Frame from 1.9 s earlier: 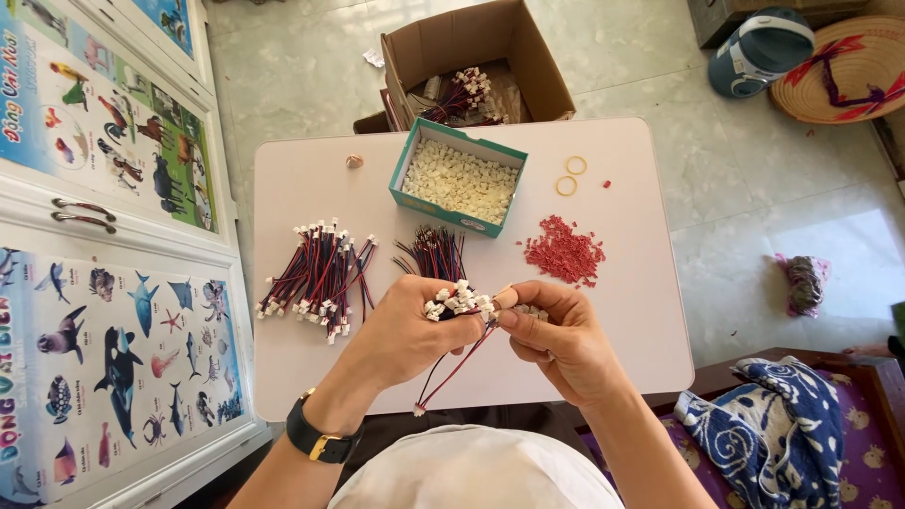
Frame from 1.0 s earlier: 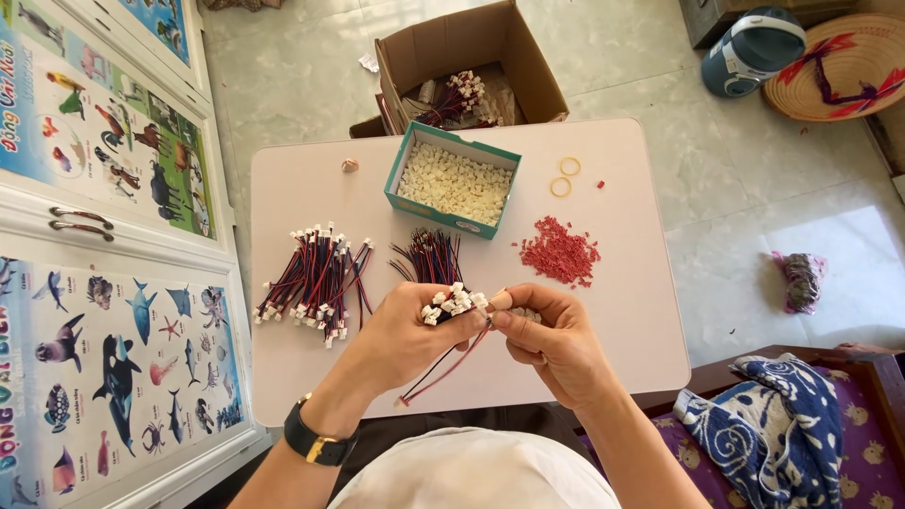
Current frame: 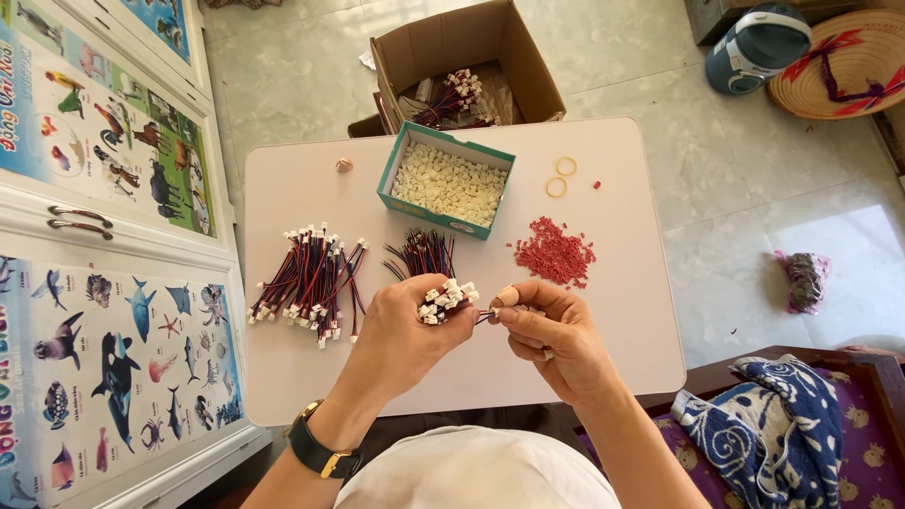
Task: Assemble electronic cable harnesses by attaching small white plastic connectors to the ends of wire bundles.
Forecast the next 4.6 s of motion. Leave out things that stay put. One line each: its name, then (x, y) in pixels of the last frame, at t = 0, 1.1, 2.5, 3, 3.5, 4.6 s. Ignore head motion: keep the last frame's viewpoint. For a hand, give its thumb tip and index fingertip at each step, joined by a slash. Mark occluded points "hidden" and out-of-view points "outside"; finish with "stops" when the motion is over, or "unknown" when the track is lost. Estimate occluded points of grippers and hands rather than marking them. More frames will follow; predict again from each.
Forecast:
bundle of red and black wires with white connectors: (444, 303) (393, 283) (431, 298) (414, 284) (442, 307) (470, 308)
red and black wire pair: (482, 317) (422, 334) hidden hidden hidden hidden
red and black wire pair: hidden (457, 292) (458, 280) (443, 331) (484, 312) (498, 343)
left hand: (473, 316)/(455, 328) (433, 272)/(426, 293) (463, 310)/(457, 307) (451, 288)/(458, 282) (479, 315)/(476, 321) (506, 338)/(489, 351)
right hand: (504, 313)/(501, 298) (466, 334)/(477, 328) (478, 325)/(474, 330) (489, 333)/(477, 325) (501, 300)/(492, 303) (525, 297)/(514, 304)

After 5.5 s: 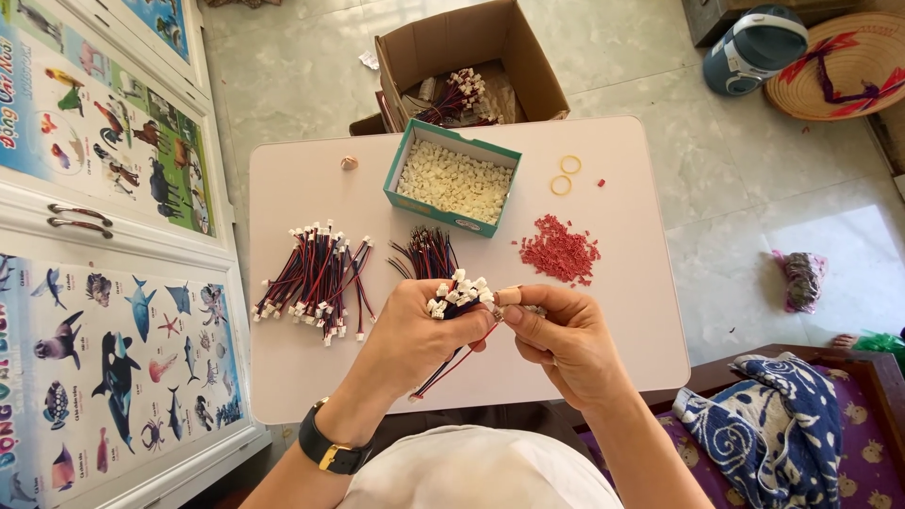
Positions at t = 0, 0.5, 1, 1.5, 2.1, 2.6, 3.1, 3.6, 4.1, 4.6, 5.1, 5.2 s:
bundle of red and black wires with white connectors: (458, 298) (449, 306) (443, 306) (458, 322) (457, 308) (394, 282) (447, 317) (453, 312) (406, 289) (435, 305) (451, 311) (453, 311)
red and black wire pair: (450, 366) (456, 350) (465, 339) (491, 314) (489, 321) hidden hidden hidden hidden hidden hidden hidden
red and black wire pair: hidden hidden hidden hidden hidden (458, 296) (491, 303) (494, 281) (431, 337) (476, 318) (479, 339) (481, 339)
handful of small white connectors: (533, 310) (535, 336) (537, 363) (540, 359) hidden hidden hidden (519, 365) (518, 399) (529, 385) (540, 369) (541, 368)
left hand: (495, 324)/(481, 329) (488, 326)/(479, 349) (485, 313)/(470, 344) (481, 325)/(482, 321) (479, 325)/(459, 331) (425, 272)/(429, 280) (480, 329)/(483, 330) (482, 330)/(483, 326) (441, 293)/(446, 290) (467, 321)/(463, 329) (476, 331)/(467, 343) (477, 333)/(475, 339)
right hand: (509, 313)/(501, 299) (508, 311)/(499, 301) (504, 308)/(495, 299) (508, 304)/(501, 297) (503, 314)/(494, 305) (459, 339)/(474, 327) (518, 341)/(506, 350) (513, 319)/(488, 335) (487, 350)/(469, 341) (511, 297)/(498, 311) (513, 314)/(496, 309) (510, 320)/(491, 307)

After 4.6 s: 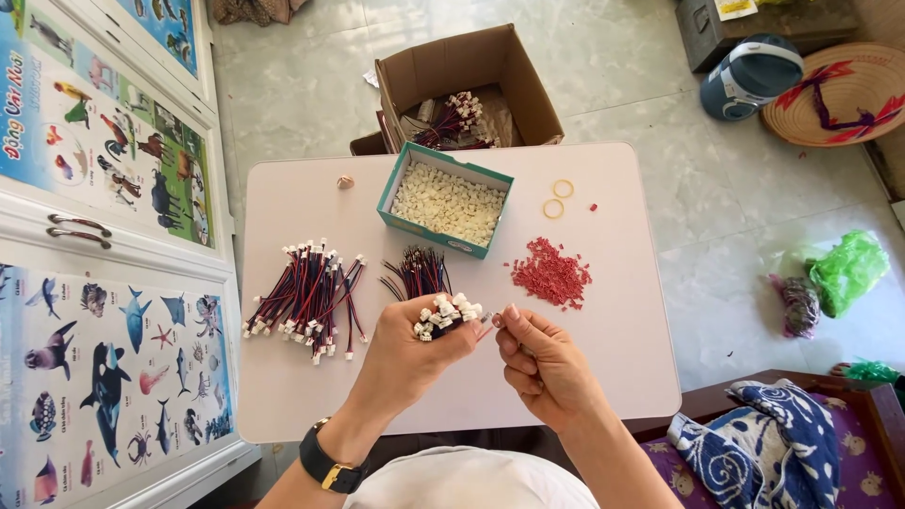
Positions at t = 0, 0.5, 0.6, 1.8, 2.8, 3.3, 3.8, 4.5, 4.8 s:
bundle of red and black wires with white connectors: (444, 317) (460, 323) (462, 323) (463, 319) (454, 324) (452, 318) (424, 303) (428, 315) (425, 326)
red and black wire pair: (484, 331) (487, 352) (489, 352) (465, 369) (454, 370) (455, 367) hidden hidden hidden
handful of small white connectors: (534, 398) (546, 383) (546, 381) hidden (546, 383) hidden hidden hidden hidden
left hand: (475, 334)/(471, 341) (483, 343)/(475, 355) (485, 346)/(483, 351) (482, 345)/(476, 354) (485, 343)/(473, 346) (483, 344)/(472, 347) (459, 311)/(454, 313) (456, 325)/(443, 344) (453, 341)/(441, 351)
right hand: (517, 310)/(505, 324) (520, 327)/(503, 322) (517, 334)/(498, 320) (512, 332)/(504, 319) (514, 336)/(505, 321) (509, 341)/(503, 327) (492, 309)/(485, 309) (469, 327)/(477, 322) (471, 339)/(481, 338)

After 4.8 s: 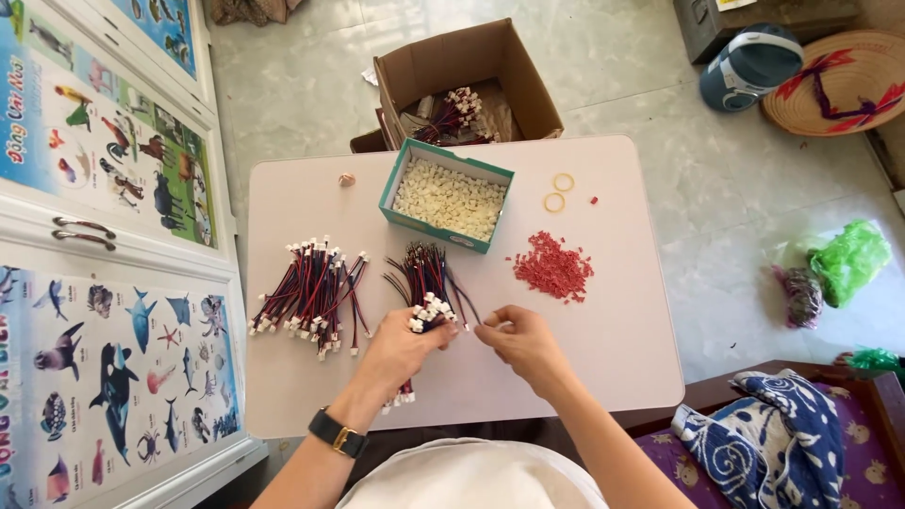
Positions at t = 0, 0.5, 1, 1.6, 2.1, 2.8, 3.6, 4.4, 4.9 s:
bundle of red and black wires with white connectors: (428, 318) (448, 315) (409, 292) (445, 304) (449, 302) (450, 301) (457, 310) stops
red and black wire pair: (464, 297) (470, 290) (449, 347) (471, 340) (472, 339) (469, 341) (459, 368) (458, 371) (470, 346)
left hand: (456, 332)/(445, 342) (474, 334)/(471, 331) (438, 303)/(443, 301) (482, 318)/(473, 325) (480, 318)/(473, 323) (483, 316)/(476, 322) (484, 331)/(486, 330) (482, 330)/(483, 333) (495, 321)/(489, 328)
right hand: (474, 330)/(484, 329) (473, 352)/(481, 341) (454, 405)/(455, 395) (509, 297)/(496, 297) (502, 293)/(493, 301) (502, 295)/(495, 304) (531, 296)/(509, 300) (515, 322)/(502, 305) (514, 315)/(505, 303)

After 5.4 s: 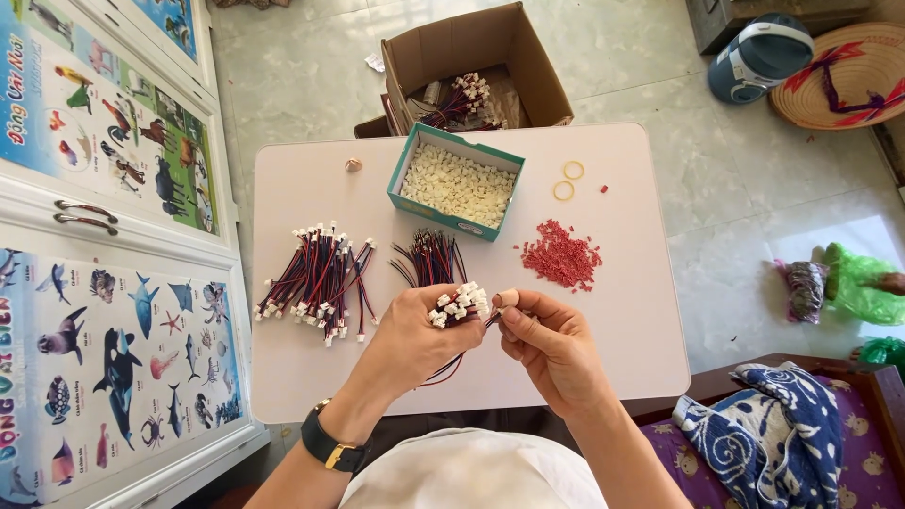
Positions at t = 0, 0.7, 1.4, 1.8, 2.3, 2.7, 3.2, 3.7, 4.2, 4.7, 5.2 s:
bundle of red and black wires with white connectors: (457, 307) (410, 284) (448, 301) (405, 274) (437, 303) (453, 306) (450, 307) (450, 307) (443, 298) stops
red and black wire pair: (455, 362) (424, 335) hidden hidden hidden hidden hidden hidden hidden hidden hidden
red and black wire pair: hidden (466, 280) (477, 274) (447, 327) (449, 351) (449, 368) (448, 367) (443, 372) (432, 363) (480, 320) (470, 330)
left hand: (489, 331)/(478, 330) (437, 281)/(444, 283) (481, 319)/(477, 315) (437, 275)/(441, 277) (466, 320)/(459, 330) (475, 333)/(475, 337) (469, 334)/(469, 339) (465, 334)/(470, 336) (463, 325)/(462, 328) (473, 320)/(465, 319) (471, 316)/(472, 322)
right hand: (510, 310)/(499, 300) (475, 319)/(485, 319) (492, 328)/(491, 334) (460, 369)/(458, 373) (515, 293)/(492, 295) (516, 302)/(500, 296) (502, 308)/(498, 297) (509, 315)/(495, 299) (495, 316)/(484, 299) (507, 316)/(494, 297) (496, 318)/(484, 305)

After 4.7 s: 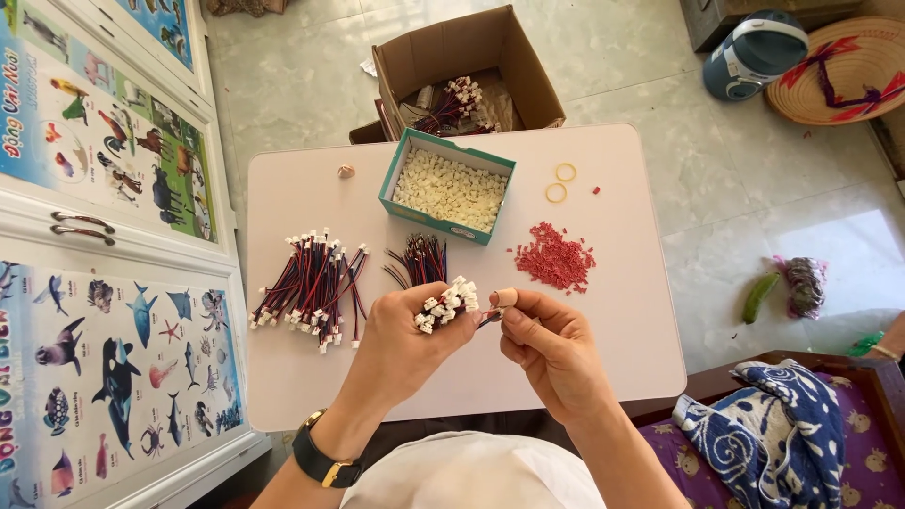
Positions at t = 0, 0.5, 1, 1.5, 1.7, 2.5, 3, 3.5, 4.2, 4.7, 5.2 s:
bundle of red and black wires with white connectors: (445, 305) (445, 305) (393, 290) (432, 303) (402, 286) (408, 289) (430, 318) (400, 279) (445, 304) (443, 300) (447, 310)
red and black wire pair: hidden hidden (450, 291) (472, 278) (447, 318) (452, 324) (472, 290) (448, 323) (458, 354) stops
left hand: (478, 321)/(470, 320) (476, 317)/(477, 323) (432, 289)/(419, 303) (463, 320)/(461, 318) (439, 299)/(437, 294) (442, 295)/(441, 290) (460, 335)/(462, 333) (434, 285)/(434, 286) (476, 320)/(475, 324) (473, 317)/(475, 320) (470, 330)/(467, 335)
right hand: (512, 316)/(498, 298) (501, 319)/(489, 306) (456, 328)/(466, 329) (480, 333)/(462, 339) (459, 353)/(441, 357) (458, 386)/(448, 369) (470, 355)/(468, 360) (461, 371)/(461, 371) (500, 306)/(488, 302) (505, 307)/(488, 301) (515, 326)/(500, 306)

